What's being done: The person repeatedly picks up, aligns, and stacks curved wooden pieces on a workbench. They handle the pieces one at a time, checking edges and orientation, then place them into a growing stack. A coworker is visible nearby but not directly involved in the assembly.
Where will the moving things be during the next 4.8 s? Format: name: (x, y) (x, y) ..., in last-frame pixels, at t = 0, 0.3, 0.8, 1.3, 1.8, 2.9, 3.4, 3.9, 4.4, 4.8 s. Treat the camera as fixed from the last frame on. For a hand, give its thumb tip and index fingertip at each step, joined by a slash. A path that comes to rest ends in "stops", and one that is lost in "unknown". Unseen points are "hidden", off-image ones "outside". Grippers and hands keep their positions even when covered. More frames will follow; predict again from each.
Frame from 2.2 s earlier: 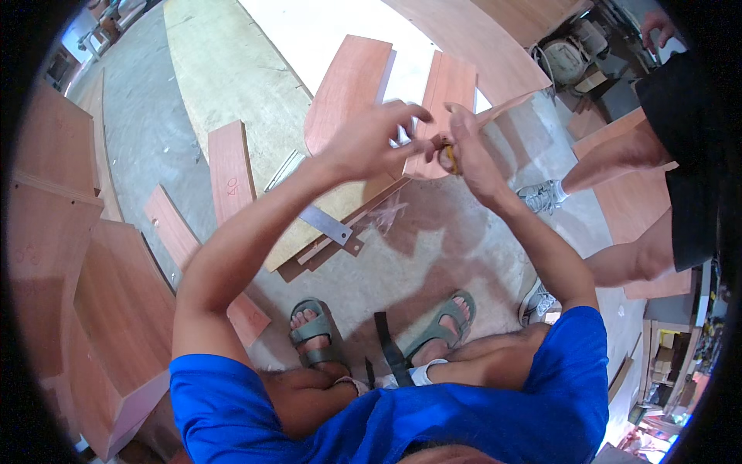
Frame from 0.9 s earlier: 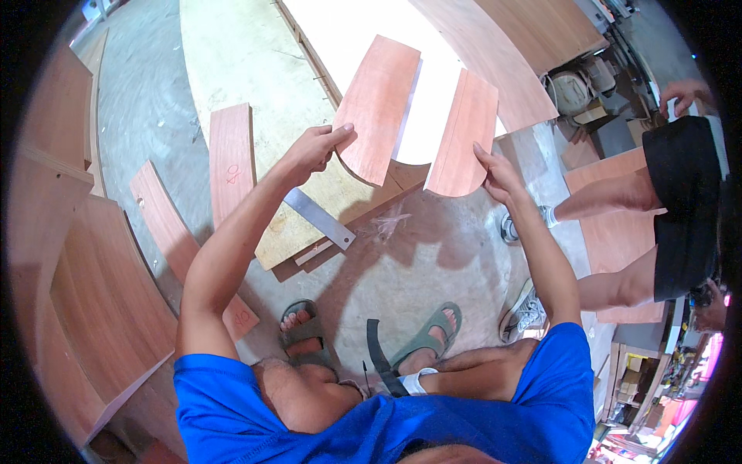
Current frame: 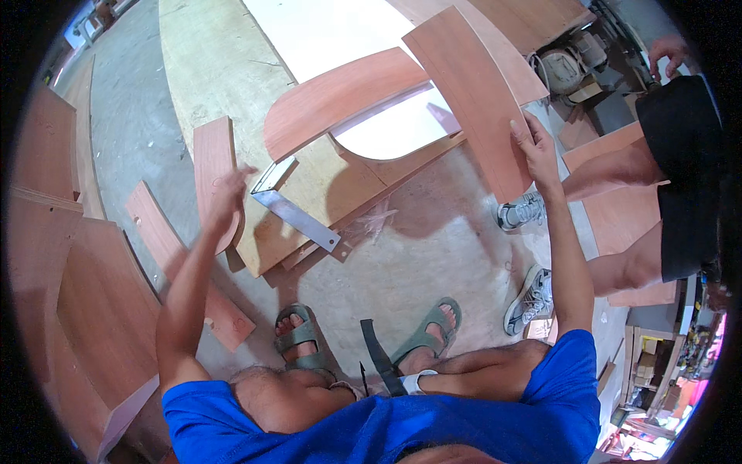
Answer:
plywood piece with rounded corner: (342, 97) (338, 98) (376, 139) (390, 137) (384, 128) (396, 116) stops
plywood piece with rounded corner: (478, 97) (459, 91) (452, 106) (467, 134) (438, 132) (414, 124) (413, 124) (412, 127) (405, 137) (405, 138)
left hand: (248, 168)/(256, 170) (290, 149)/(292, 165) (364, 228)/(366, 230) (372, 168)/(339, 165) (429, 238)/(386, 185) (390, 211)/(384, 194) (387, 212)/(382, 197) (398, 221)/(383, 194) (375, 229)/(362, 204) (379, 228)/(366, 208)
right hand: (513, 124)/(512, 111) (499, 119)/(504, 103) (488, 118)/(484, 109) (483, 132)/(489, 125) (437, 133)/(453, 122) (437, 81)/(429, 63) (436, 78)/(432, 64) stops

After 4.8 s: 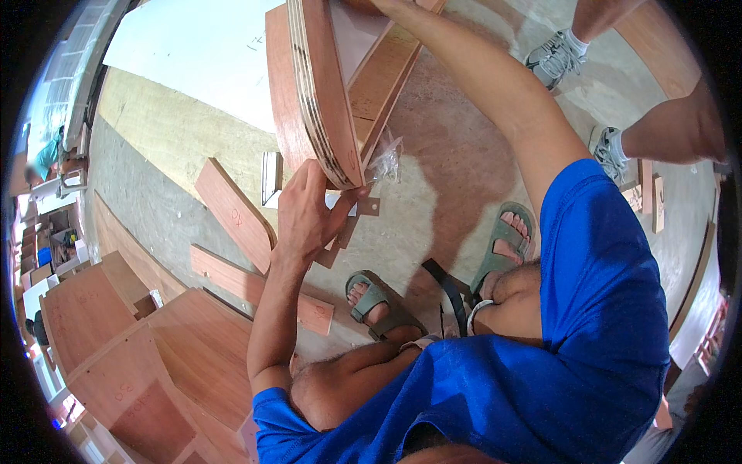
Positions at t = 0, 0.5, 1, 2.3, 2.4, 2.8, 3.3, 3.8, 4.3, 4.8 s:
right hand: outside outside outside outside outside outside (335, 32)/(319, 9) (357, 100)/(345, 57) (385, 202)/(368, 151) (387, 214)/(375, 162)

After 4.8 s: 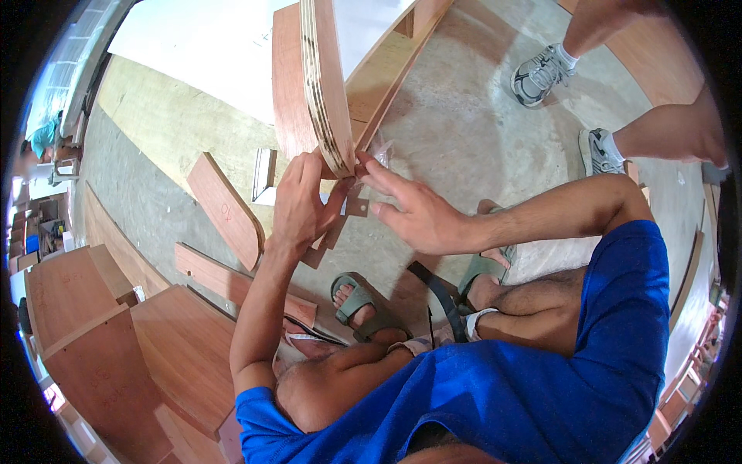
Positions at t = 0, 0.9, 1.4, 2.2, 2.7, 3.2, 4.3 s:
plywood piece with rounded corner: (327, 79) (319, 46) (336, 37) (342, 32) (339, 39) (319, 44) (312, 64)
yellow pencil: hidden hidden hidden (247, 86) (282, 13) (270, 13) hidden
left hand: (344, 181)/(332, 159) (341, 149)/(321, 119) (319, 158)/(299, 135) (230, 94)/(231, 79) (275, 19)/(270, 15) (263, 18)/(270, 17) (350, 136)/(312, 120)
right hand: (377, 205)/(368, 155) (351, 70)/(335, 103) outside outside/(317, 1) outside/(314, 2) outside/(313, 8) outside/(315, 5)

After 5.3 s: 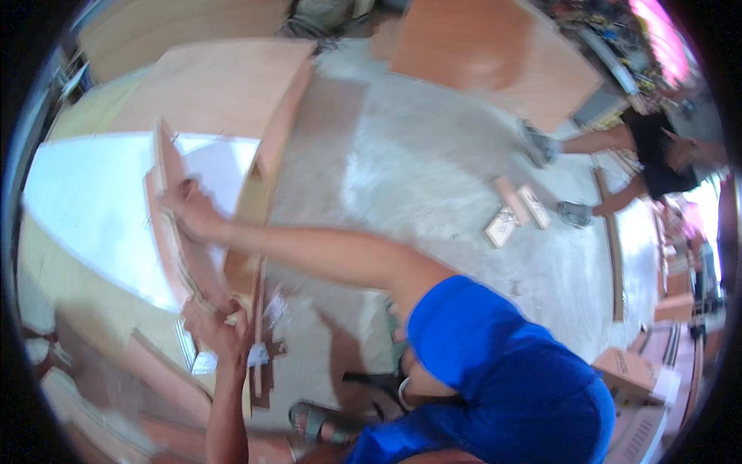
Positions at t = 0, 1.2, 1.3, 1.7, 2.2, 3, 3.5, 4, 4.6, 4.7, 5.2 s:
plywood piece with rounded corner: (185, 226) (209, 207) (205, 212) (208, 220) (209, 223) (209, 215) (210, 218) (201, 217) (202, 209) stops
yellow pencil: hidden (144, 241) (137, 245) (164, 169) hidden hidden (241, 356) (194, 316) (184, 270) (191, 264) (193, 269)
left hand: (234, 309)/(222, 306) (149, 248)/(150, 246) (145, 251)/(145, 248) (160, 179)/(160, 176) (181, 158)/(178, 159) (200, 245)/(196, 247) (237, 366)/(231, 361) (190, 332)/(189, 321) (242, 300)/(194, 274) (245, 293)/(196, 268) (241, 296)/(197, 266)
right hand: (160, 199)/(187, 184) (189, 178)/(196, 179) (187, 183)/(195, 180) (175, 185)/(182, 185) (173, 182)/(179, 186) (174, 176)/(176, 184) (181, 176)/(174, 189) (173, 188)/(178, 185) stops

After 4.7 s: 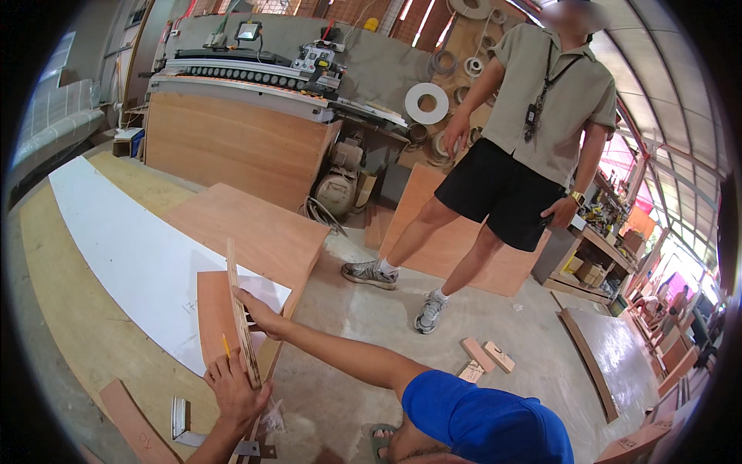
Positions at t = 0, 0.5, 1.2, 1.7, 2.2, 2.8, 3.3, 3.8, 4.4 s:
yellow pencil: (227, 347) (226, 352) (228, 360) (229, 359) (227, 361) (211, 357) hidden hidden (228, 368)
left hand: (264, 385)/(232, 351) (257, 388)/(233, 350) (260, 392)/(236, 357) (262, 390)/(237, 357) (261, 395)/(237, 359) (252, 391)/(216, 354) (201, 283)/(201, 273) (226, 272)/(225, 268) (229, 369)/(230, 358)

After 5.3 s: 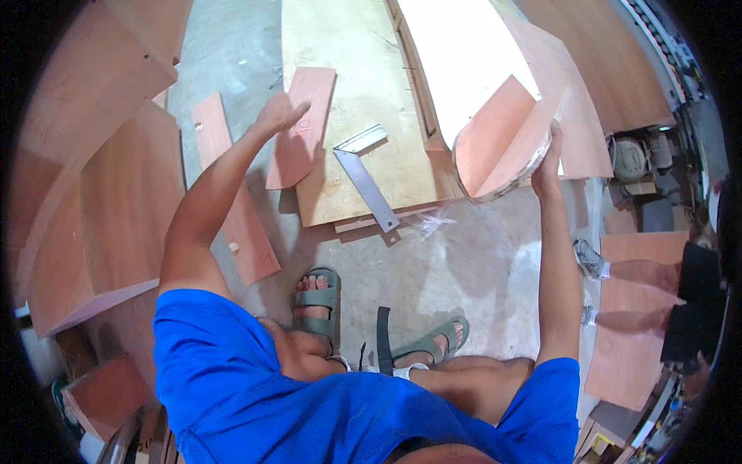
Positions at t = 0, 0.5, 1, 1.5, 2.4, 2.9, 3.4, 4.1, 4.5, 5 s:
plywood piece with rounded corner: (524, 148) (522, 146) (519, 142) (559, 180) (549, 156) (510, 118) (516, 100) (502, 116) (486, 119) (487, 111)
rounded plywood piece marked 40: (301, 128) (305, 120) (383, 79) (509, 120) (517, 139) (518, 107) (521, 125) (505, 140) (491, 143) (491, 138)
yellow pencil: hidden hidden (350, 82) (395, 89) (476, 110) hidden hidden hidden hidden hidden
left hand: (308, 110)/(287, 106) (317, 146)/(285, 125) (389, 96)/(356, 85) (490, 149)/(468, 109) (493, 119)/(478, 109) (481, 171)/(474, 134) (446, 149)/(449, 120) (454, 165)/(449, 131) (441, 166)/(429, 141) (432, 165)/(427, 149)
right hand: (555, 122)/(533, 115) (552, 125)/(536, 122) (533, 123)/(535, 129) (576, 180)/(573, 175) (569, 154)/(565, 149) (534, 111)/(541, 111) (508, 99)/(531, 90) (534, 116)/(536, 105) (531, 103)/(534, 99) (532, 100)/(532, 95)

